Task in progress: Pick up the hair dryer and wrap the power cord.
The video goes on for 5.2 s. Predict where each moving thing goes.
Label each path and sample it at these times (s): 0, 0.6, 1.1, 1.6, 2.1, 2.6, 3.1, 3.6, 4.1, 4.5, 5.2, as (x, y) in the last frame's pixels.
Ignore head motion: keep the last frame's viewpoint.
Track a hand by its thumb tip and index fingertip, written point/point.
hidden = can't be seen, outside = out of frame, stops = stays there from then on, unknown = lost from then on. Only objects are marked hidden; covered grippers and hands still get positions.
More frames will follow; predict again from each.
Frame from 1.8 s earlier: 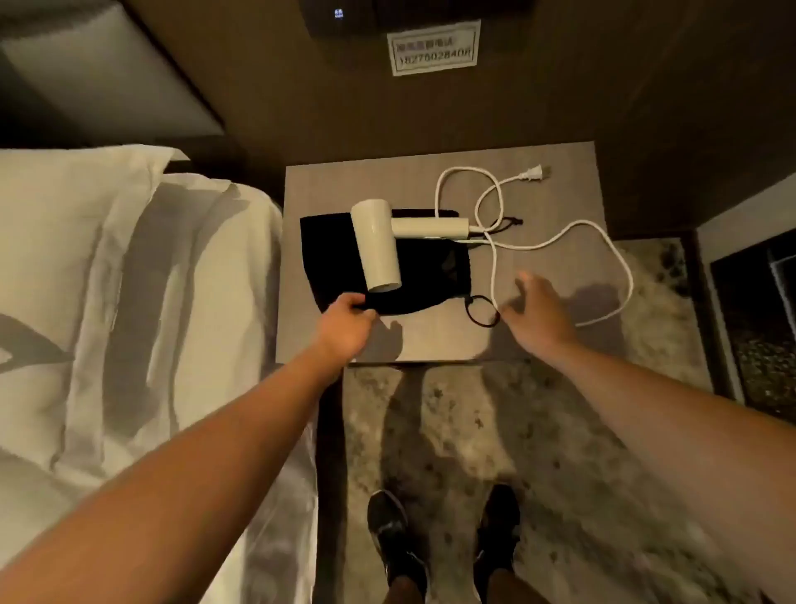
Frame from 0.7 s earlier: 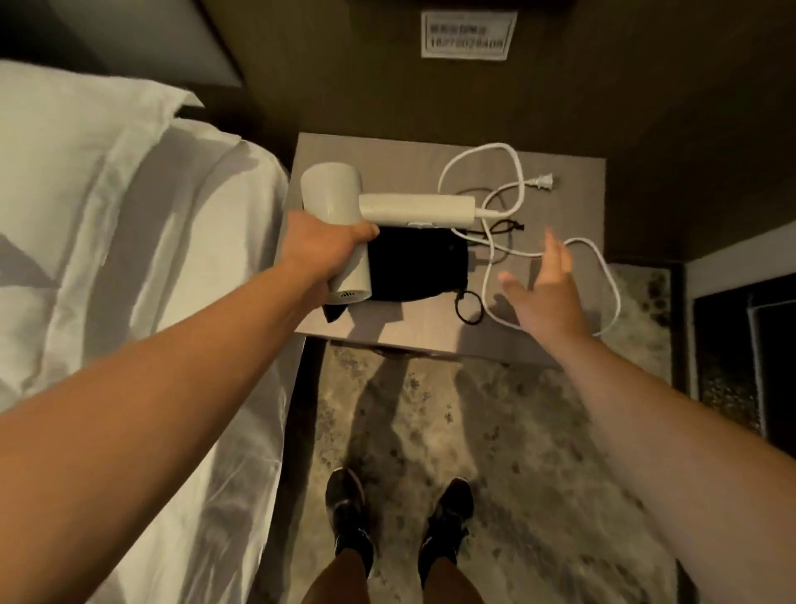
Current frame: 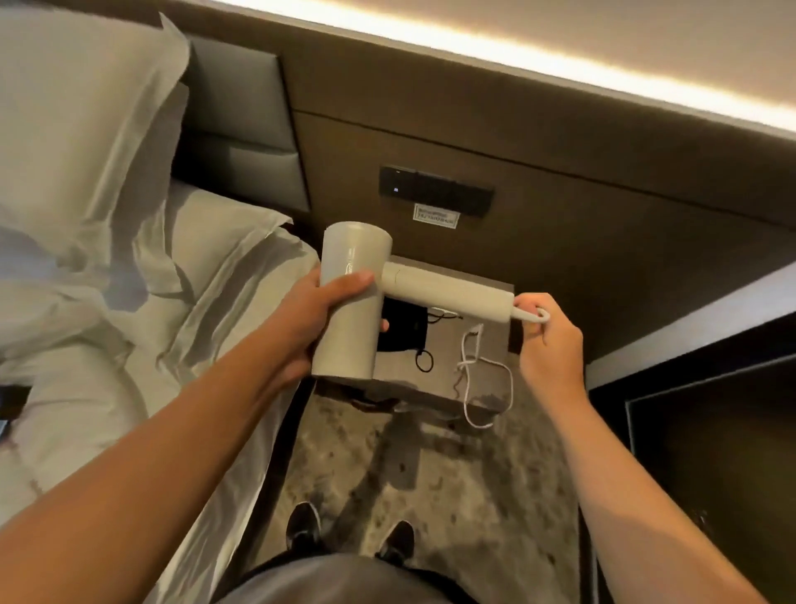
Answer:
white hair dryer with power cord: (371, 286) (359, 253) (328, 288) (354, 344) (319, 352) (288, 376) (287, 375) (266, 346) (243, 339) (191, 332) (206, 351)
left hand: (377, 280)/(363, 274) (369, 242)/(343, 229) (336, 274)/(312, 262) (376, 343)/(338, 312) (327, 356)/(333, 295) (284, 384)/(333, 335) (270, 377)/(326, 381) (273, 345)/(280, 320) (267, 339)/(246, 310) (199, 341)/(237, 277) (187, 350)/(291, 329)
right hand: (529, 304)/(506, 307) (525, 372)/(500, 362) (485, 430)/(471, 434) (432, 376)/(430, 406) (421, 358)/(408, 374) (383, 363)/(436, 367) (396, 399)/(388, 381) (344, 392)/(333, 362) (324, 374)/(313, 394) (282, 347)/(345, 326) (310, 328)/(299, 313)

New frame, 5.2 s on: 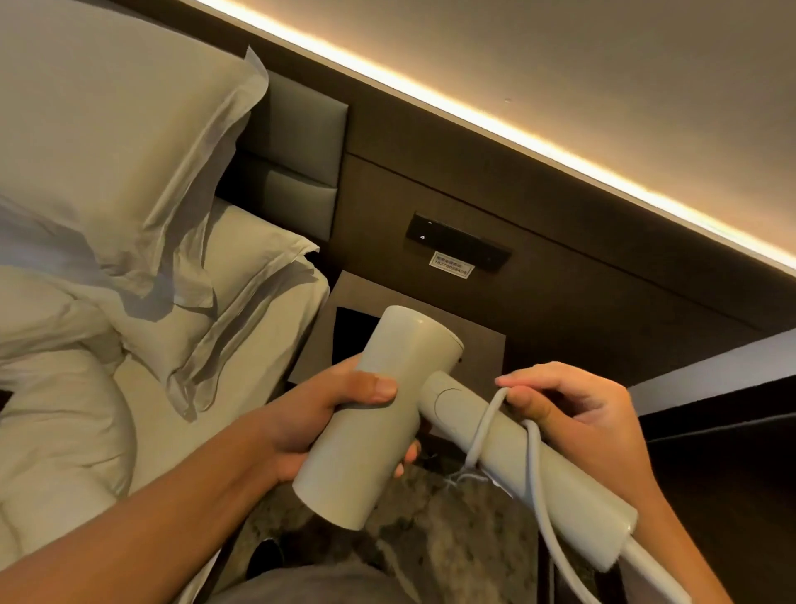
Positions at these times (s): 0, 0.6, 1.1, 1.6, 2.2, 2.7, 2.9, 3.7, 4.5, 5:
white hair dryer with power cord: (404, 401) (425, 399) (445, 394) (527, 459) (656, 504) (583, 468) (565, 462) (365, 367) (279, 344) (297, 385)
left hand: (410, 402)/(434, 380) (439, 409)/(429, 367) (467, 408)/(425, 360) (553, 485)/(504, 408) (678, 556)/(633, 430) (634, 528)/(548, 389) (594, 504)/(548, 399) (386, 388)/(386, 338) (301, 341)/(261, 305) (314, 392)/(300, 345)
right hand: (521, 395)/(495, 377) (499, 440)/(492, 474) (540, 497)/(536, 483) (614, 499)/(595, 514) (755, 537)/(764, 512) (693, 500)/(672, 465) (671, 485)/(638, 450) (447, 400)/(451, 400) (370, 408)/(360, 445) (397, 395)/(390, 420)

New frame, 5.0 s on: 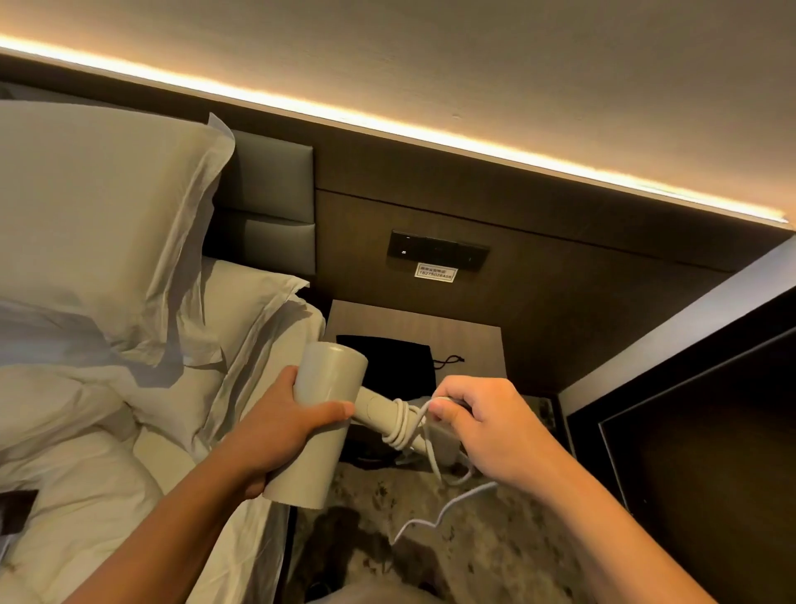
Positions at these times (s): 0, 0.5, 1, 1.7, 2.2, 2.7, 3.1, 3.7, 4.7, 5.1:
white hair dryer with power cord: (336, 408) (367, 412) (423, 433) (489, 424) (508, 400) (513, 388) (493, 393) (456, 407) (324, 402) (326, 385)
left hand: (355, 410)/(326, 374) (379, 422)/(363, 365) (435, 454)/(425, 408) (532, 440)/(512, 422) (543, 402)/(529, 406) (532, 381)/(468, 370) (522, 387)/(447, 368) (486, 414)/(425, 360) (331, 419)/(335, 367) (321, 402)/(337, 363)
right hand: (428, 396)/(426, 419) (464, 381)/(463, 408) (511, 403)/(510, 407) (572, 419)/(555, 416) (591, 421)/(561, 404) (616, 412)/(595, 405) (588, 394)/(569, 402) (542, 377)/(548, 388) (437, 375)/(428, 382) (430, 392)/(420, 384)

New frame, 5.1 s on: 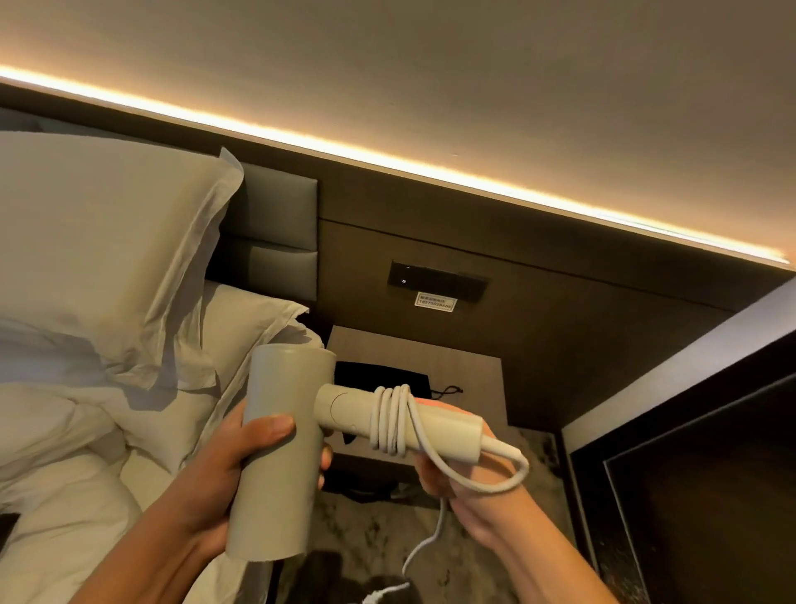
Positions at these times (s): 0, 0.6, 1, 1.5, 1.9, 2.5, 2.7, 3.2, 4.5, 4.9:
white hair dryer with power cord: (306, 421) (345, 422) (373, 415) (477, 438) (549, 449) (564, 478) (556, 485) (523, 464) (333, 399) (322, 391)
left hand: (298, 440)/(320, 398) (356, 427)/(344, 399) (388, 414)/(343, 384) (511, 447)/(442, 388) (585, 465)/(517, 393) (608, 502)/(521, 417) (590, 503)/(537, 443) (559, 491)/(522, 438) (352, 400)/(308, 366) (346, 398)/(290, 355)
right hand: (413, 431)/(401, 423) (440, 445)/(416, 451) (480, 464)/(461, 466) (594, 446)/(578, 472) (645, 434)/(634, 448) (666, 467)/(645, 459) (650, 459)/(628, 460) (603, 455)/(591, 453) (439, 421)/(417, 427) (435, 432)/(423, 455)

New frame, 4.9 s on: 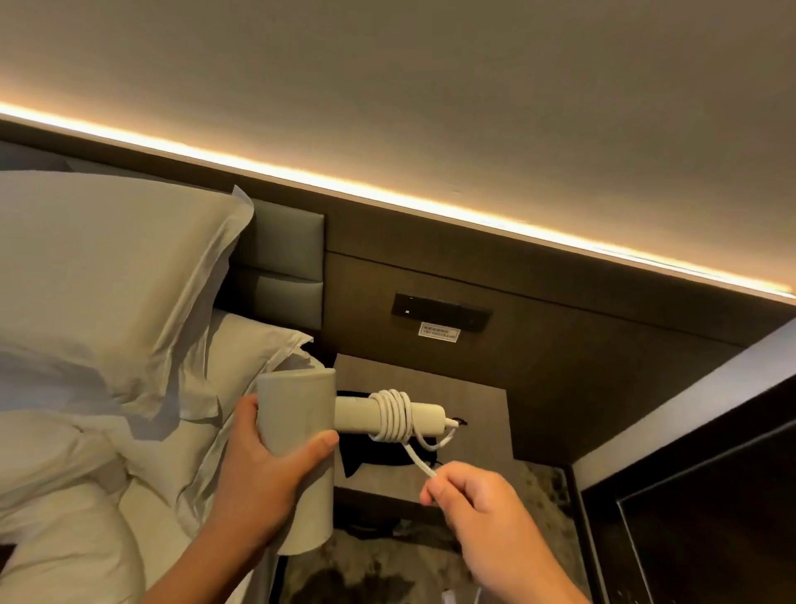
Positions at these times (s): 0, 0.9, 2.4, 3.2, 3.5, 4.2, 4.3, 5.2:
white hair dryer with power cord: (316, 431) (343, 491) (470, 497) (500, 484) (509, 494) (453, 504) (440, 505) (270, 469)
left hand: (338, 439)/(286, 393) (340, 532)/(352, 444) (479, 500)/(490, 502) (511, 476)/(444, 450) (523, 492)/(467, 460) (475, 527)/(446, 464) (460, 521)/(442, 466) (262, 479)/(304, 469)
right hand: (428, 474)/(415, 499) (474, 503)/(511, 482) (571, 509)/(555, 500) (638, 524)/(633, 533) (629, 501)/(614, 510) (586, 478)/(581, 478) (573, 474)/(577, 471) (414, 465)/(389, 481)

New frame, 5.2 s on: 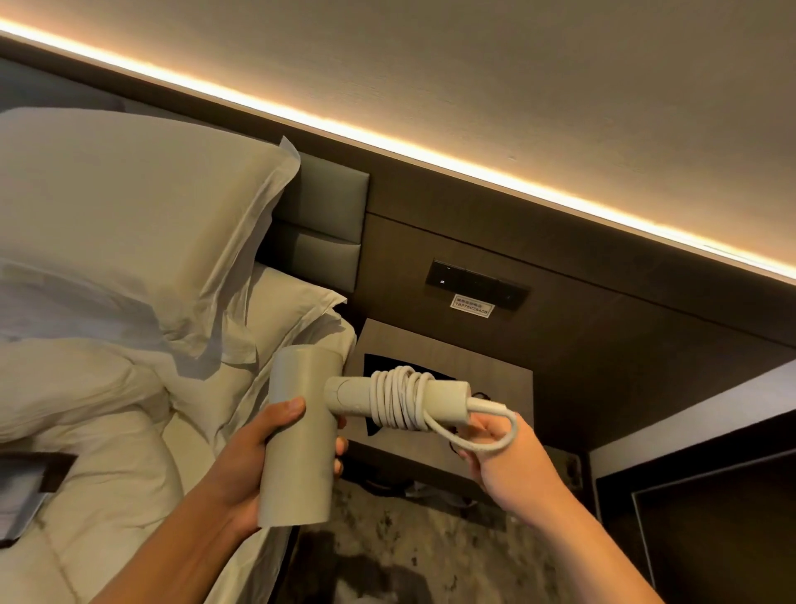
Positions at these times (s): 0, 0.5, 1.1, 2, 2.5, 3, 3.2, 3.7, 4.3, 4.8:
white hair dryer with power cord: (317, 411) (293, 396) (297, 399) (318, 427) (317, 429) (318, 436) (318, 438) (325, 435) (325, 432) (355, 442)
left hand: (314, 418)/(347, 416) (290, 394)/(314, 400) (310, 404)/(274, 368) (325, 439)/(303, 386) (339, 440)/(278, 391) (336, 462)/(280, 400) (336, 456)/(280, 395) (338, 456)/(296, 391) (331, 444)/(318, 399) (357, 453)/(349, 405)
right hand: (455, 426)/(430, 437) (404, 434)/(390, 417) (412, 435)/(422, 463) (455, 432)/(498, 380) (483, 413)/(478, 407) (470, 429)/(460, 420) (471, 429)/(460, 421) (478, 434)/(479, 423) (491, 438)/(500, 431) (476, 460)/(466, 424)

